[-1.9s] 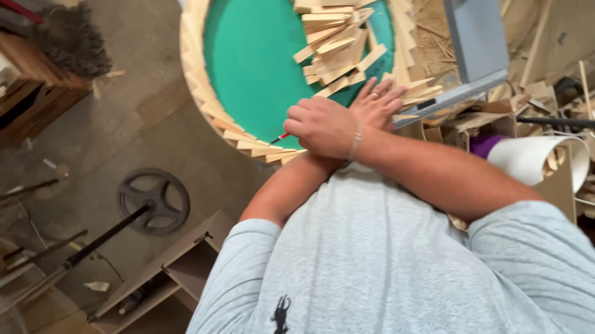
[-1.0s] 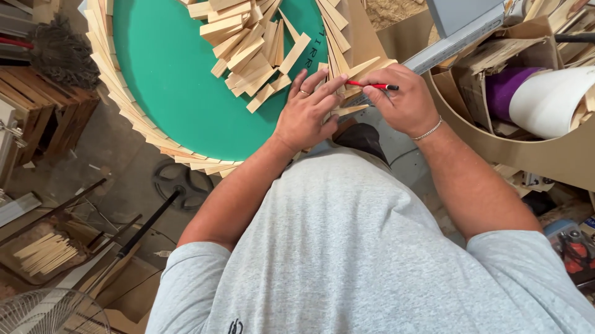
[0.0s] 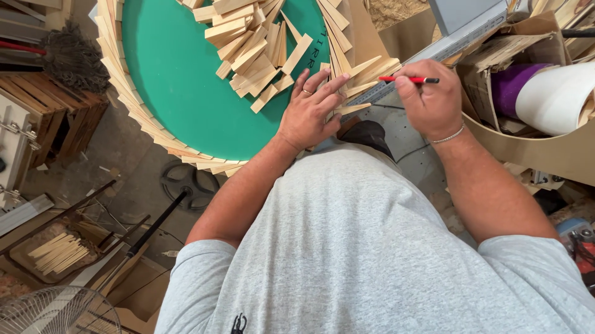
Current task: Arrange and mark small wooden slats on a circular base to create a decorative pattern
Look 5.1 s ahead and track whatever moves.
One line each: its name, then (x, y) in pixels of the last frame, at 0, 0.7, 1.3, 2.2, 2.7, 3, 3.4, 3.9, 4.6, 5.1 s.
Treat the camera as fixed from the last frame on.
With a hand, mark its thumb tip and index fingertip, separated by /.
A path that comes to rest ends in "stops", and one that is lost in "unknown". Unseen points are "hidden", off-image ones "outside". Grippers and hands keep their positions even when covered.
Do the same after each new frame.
red pencil: (407, 80) (367, 108) (386, 103) (373, 80) (378, 80) (375, 80) (380, 93) (425, 80) (413, 89) (410, 89)
tapered wooden slat: (361, 88) (361, 88) (361, 88) (359, 89) (360, 88) (358, 89) (360, 95) (399, 77) (388, 85) (386, 85)
left hand: (336, 114)/(342, 101) (337, 114)/(343, 100) (336, 115)/(343, 99) (336, 115)/(342, 100) (337, 115)/(342, 101) (337, 115)/(342, 101) (336, 115)/(343, 94) (334, 116)/(345, 86) stops
right hand: (400, 75)/(399, 77) (360, 109)/(356, 108) (378, 100)/(377, 99) (367, 90)/(369, 76) (372, 88)/(373, 74) (367, 90)/(370, 74) (375, 84)/(370, 82) (417, 77)/(415, 71) (405, 88)/(402, 79) (404, 88)/(400, 79)

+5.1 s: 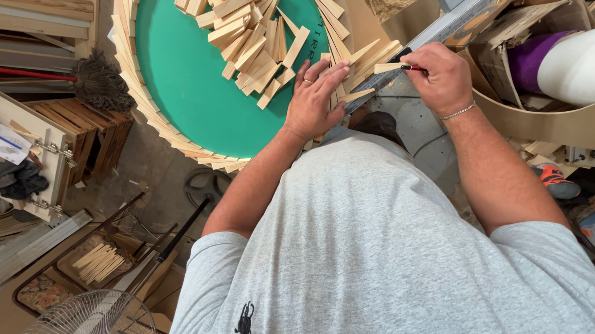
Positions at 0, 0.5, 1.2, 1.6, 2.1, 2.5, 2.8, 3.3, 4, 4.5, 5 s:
red pencil: (415, 68) (414, 67) (413, 68) (414, 70) (411, 72) (410, 73) (406, 72) (392, 79) (374, 77) (377, 77) (393, 71)
tapered wooden slat: (390, 67) (388, 66) (387, 68) (385, 69) (384, 72) (384, 72) (380, 72) (371, 80) (360, 78) (360, 77) (364, 73)
left hand: (339, 103)/(347, 70) (339, 103)/(347, 70) (341, 104)/(349, 70) (338, 105)/(348, 69) (337, 106)/(349, 70) (340, 104)/(349, 67) (341, 104)/(348, 66) (341, 104)/(348, 67) (341, 103)/(346, 88) stops
right hand: (409, 68)/(403, 59) (409, 68)/(402, 59) (407, 67)/(400, 60) (402, 67)/(399, 61) (398, 69)/(396, 62) (400, 69)/(395, 65) (401, 71)/(394, 64) (391, 74)/(383, 68) (374, 68)/(368, 68) (369, 72)/(369, 69) (379, 71)/(382, 63)

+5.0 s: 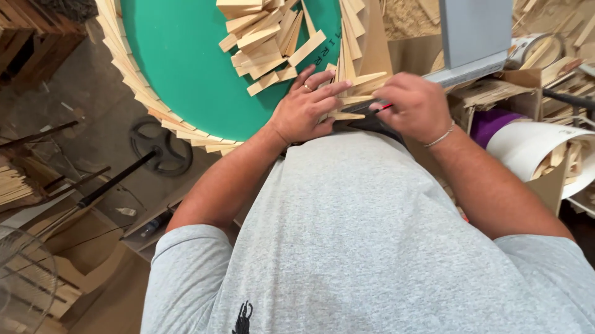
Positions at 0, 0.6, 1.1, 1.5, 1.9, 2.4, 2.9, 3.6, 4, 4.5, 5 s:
red pencil: (383, 108) (373, 111) (392, 83) (378, 88) (379, 89) (402, 100) (373, 103) (455, 93) (427, 104) (398, 138) (384, 123)
tapered wooden slat: (358, 99) (355, 100) (361, 101) (361, 101) (361, 101) (361, 101) (361, 100) (434, 84) (409, 96) (383, 130) (362, 114)
right hand: (372, 103)/(376, 96) (366, 96)/(377, 102) (384, 81)/(382, 87) (367, 88)/(366, 91) (368, 90)/(367, 92) (385, 100)/(387, 100) (369, 100)/(370, 97) (450, 87)/(450, 84) (426, 100)/(423, 96) (398, 134)/(396, 134) (369, 122)/(371, 120)

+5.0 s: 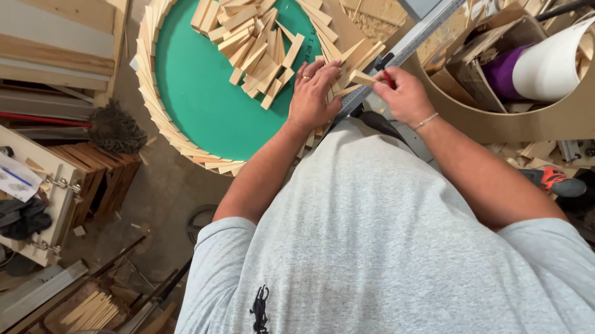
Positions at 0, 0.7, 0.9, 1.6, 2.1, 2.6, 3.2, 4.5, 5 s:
red pencil: (388, 79) (370, 79) (380, 78) (404, 73) (377, 79) (352, 69) (367, 36) (392, 33) (367, 51)
tapered wooden slat: (364, 79) (351, 88) (358, 86) (379, 82) (357, 89) (337, 86) (336, 88) (280, 104) (280, 104)
tapered wooden slat: (348, 90) (349, 92) (358, 89) (378, 85) (356, 91) (336, 90) (339, 92) (284, 112) (284, 112)
left hand: (340, 99)/(340, 70) (343, 100)/(341, 70) (339, 95)/(341, 70) (326, 83)/(337, 64) (351, 91)/(340, 61) (339, 94)/(333, 86) (341, 96)/(328, 94) (348, 87)/(337, 60) (338, 81)/(337, 59)
right hand: (374, 85)/(375, 83) (357, 90)/(358, 85) (366, 89)/(369, 87) (388, 85)/(390, 82) (367, 91)/(367, 90) (342, 84)/(342, 80) (353, 47)/(358, 43) (396, 13)/(382, 28) (359, 49)/(357, 52)

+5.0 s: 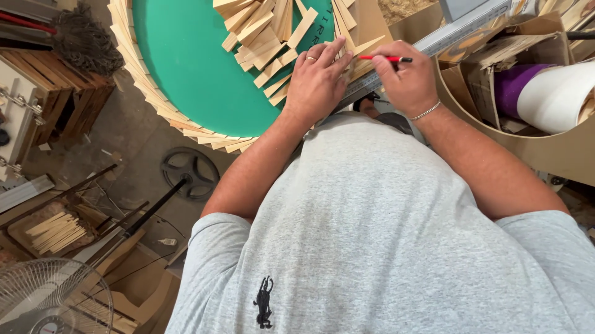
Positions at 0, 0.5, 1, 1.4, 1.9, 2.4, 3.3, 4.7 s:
red pencil: (385, 58) (383, 60) (377, 67) (381, 70) (379, 71) (378, 72) (381, 66) (377, 67)
right hand: (377, 54)/(374, 56) (376, 57)/(371, 59) (368, 67)/(363, 65) (371, 67)/(371, 73) (370, 68)/(369, 74) (369, 68)/(369, 74) (371, 63)/(369, 66) (367, 65)/(363, 66)

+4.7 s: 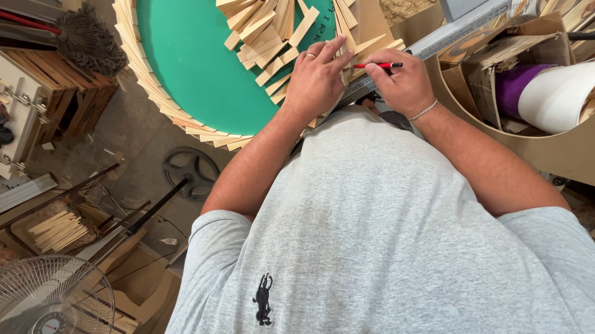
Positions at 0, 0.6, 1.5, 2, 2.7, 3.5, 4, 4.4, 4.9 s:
red pencil: (377, 65) (380, 69) (383, 68) (408, 40) (399, 15) (385, 47) outside stops
tapered wooden slat: (370, 43) (370, 43) (370, 43) (370, 43) (374, 40) (399, 70) (368, 21) stops
left hand: (335, 77)/(351, 52) (335, 76)/(351, 52) (334, 76)/(351, 53) (335, 76)/(352, 53) (345, 76)/(354, 40) (357, 81)/(353, 77) (355, 74)/(353, 66) (360, 57)/(353, 39) (355, 54)/(359, 25)
right hand: (367, 63)/(364, 64) (369, 66)/(370, 73) (372, 63)/(375, 73) (396, 34)/(400, 49) (386, 33)/(388, 34) (400, 54)/(373, 51) (380, 9)/(383, 12) (379, 7)/(385, 6) (379, 7)/(383, 6)

